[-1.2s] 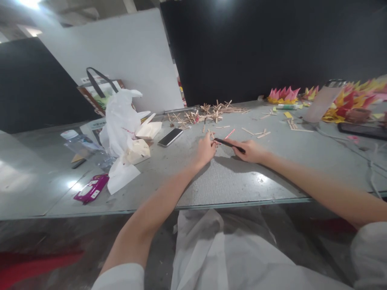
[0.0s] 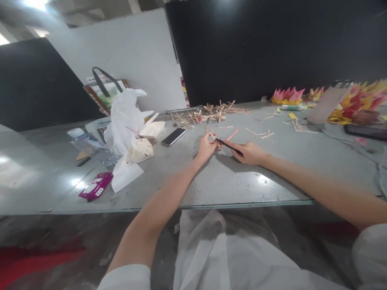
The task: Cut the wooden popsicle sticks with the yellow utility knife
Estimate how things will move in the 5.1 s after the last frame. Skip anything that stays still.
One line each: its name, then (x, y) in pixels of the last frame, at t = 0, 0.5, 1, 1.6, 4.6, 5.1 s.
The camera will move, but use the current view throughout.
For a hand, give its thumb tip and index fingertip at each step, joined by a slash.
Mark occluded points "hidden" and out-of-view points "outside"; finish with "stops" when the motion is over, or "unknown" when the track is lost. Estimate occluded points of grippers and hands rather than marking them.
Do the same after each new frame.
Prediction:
left hand: (221, 141)/(217, 135) (221, 142)/(216, 136) (215, 143)/(219, 134) (215, 143)/(219, 135) (214, 142)/(214, 125) (214, 142)/(215, 127)

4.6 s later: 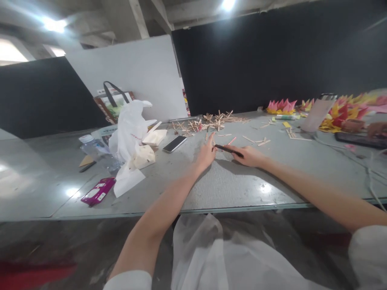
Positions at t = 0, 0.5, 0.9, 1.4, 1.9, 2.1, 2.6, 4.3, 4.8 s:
left hand: (214, 149)/(214, 133) (214, 149)/(215, 134) (214, 149)/(214, 137) (215, 150)/(215, 137) (214, 148)/(220, 137) (215, 148)/(218, 136) (215, 148)/(216, 133) (221, 150)/(222, 135) (222, 150)/(224, 133)

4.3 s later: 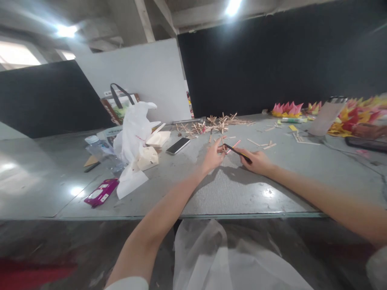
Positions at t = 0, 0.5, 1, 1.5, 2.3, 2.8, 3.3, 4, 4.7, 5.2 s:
wooden popsicle stick: (223, 147) (224, 146) (224, 147) (219, 147) (219, 147) (211, 143) (216, 146) stops
left hand: (226, 152)/(227, 136) (227, 152)/(229, 134) (226, 150)/(229, 135) (218, 148)/(224, 138) (219, 151)/(227, 142) (214, 146)/(210, 145) (222, 147)/(216, 146) stops

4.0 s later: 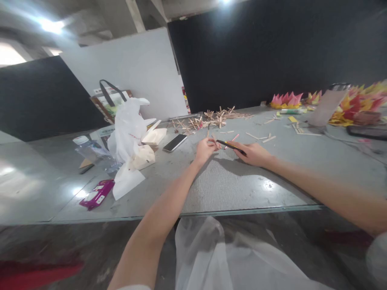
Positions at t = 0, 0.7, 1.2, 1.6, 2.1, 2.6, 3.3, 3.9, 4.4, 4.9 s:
wooden popsicle stick: (215, 143) (215, 143) (215, 143) (215, 143) (215, 144) (215, 145) (215, 145) (208, 139) (208, 139) (212, 138)
left hand: (221, 145)/(216, 143) (218, 147)/(215, 145) (220, 145)/(215, 143) (218, 146)/(213, 143) (218, 147)/(214, 144) (219, 147)/(216, 144) (218, 148)/(216, 144) (209, 149)/(212, 143) (209, 140)/(213, 143) (214, 140)/(218, 139)

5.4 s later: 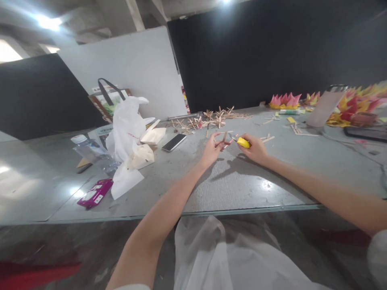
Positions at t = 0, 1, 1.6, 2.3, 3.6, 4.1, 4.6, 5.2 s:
yellow and black utility knife: (241, 141) (237, 146) (236, 146) (236, 146) (233, 147) (231, 150) (233, 152) (235, 151)
wooden popsicle stick: (222, 141) (227, 148) (227, 147) (227, 148) (226, 149) (223, 150) (219, 147) (206, 138)
left hand: (226, 142)/(222, 134) (233, 155)/(233, 139) (232, 152)/(233, 148) (235, 151)/(233, 149) (233, 154)/(233, 152) (227, 153)/(230, 149) (233, 150)/(220, 140) (208, 137)/(198, 136)
right hand: (238, 144)/(238, 143) (230, 149)/(234, 148) (232, 148)/(235, 138) (237, 148)/(232, 144) (239, 149)/(233, 146) (239, 154)/(233, 150) (233, 155)/(230, 153) (234, 154)/(231, 154)

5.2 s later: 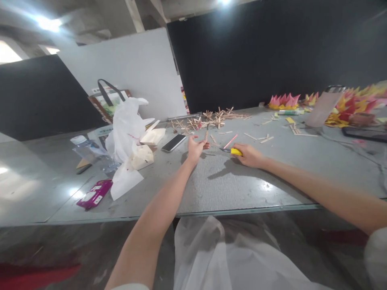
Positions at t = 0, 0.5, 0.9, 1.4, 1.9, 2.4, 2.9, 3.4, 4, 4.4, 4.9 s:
yellow and black utility knife: (234, 151) (239, 146) (238, 147) (239, 149) (238, 150) (236, 143) (230, 143) (229, 143) (234, 137) (230, 143) (247, 131)
wooden popsicle stick: (205, 139) (217, 146) (220, 147) (222, 147) (226, 151) (219, 139) (221, 143) (221, 144) (220, 142) (221, 143) (227, 142)
left hand: (207, 138)/(198, 137) (226, 143)/(216, 139) (230, 145)/(220, 140) (230, 145)/(224, 144) (230, 153)/(229, 158) (222, 142)/(222, 144) (224, 144)/(223, 149) (220, 143)/(222, 148) (219, 143)/(221, 146) (221, 142)/(223, 147) (225, 143)/(227, 149)
right hand: (233, 154)/(231, 155) (230, 148)/(238, 151) (229, 152)/(234, 156) (231, 151)/(238, 157) (235, 152)/(236, 155) (235, 145)/(236, 146) (232, 146)/(230, 144) (230, 145)/(229, 145) (236, 139)/(235, 139) (232, 145)/(230, 143) (245, 131)/(245, 137)

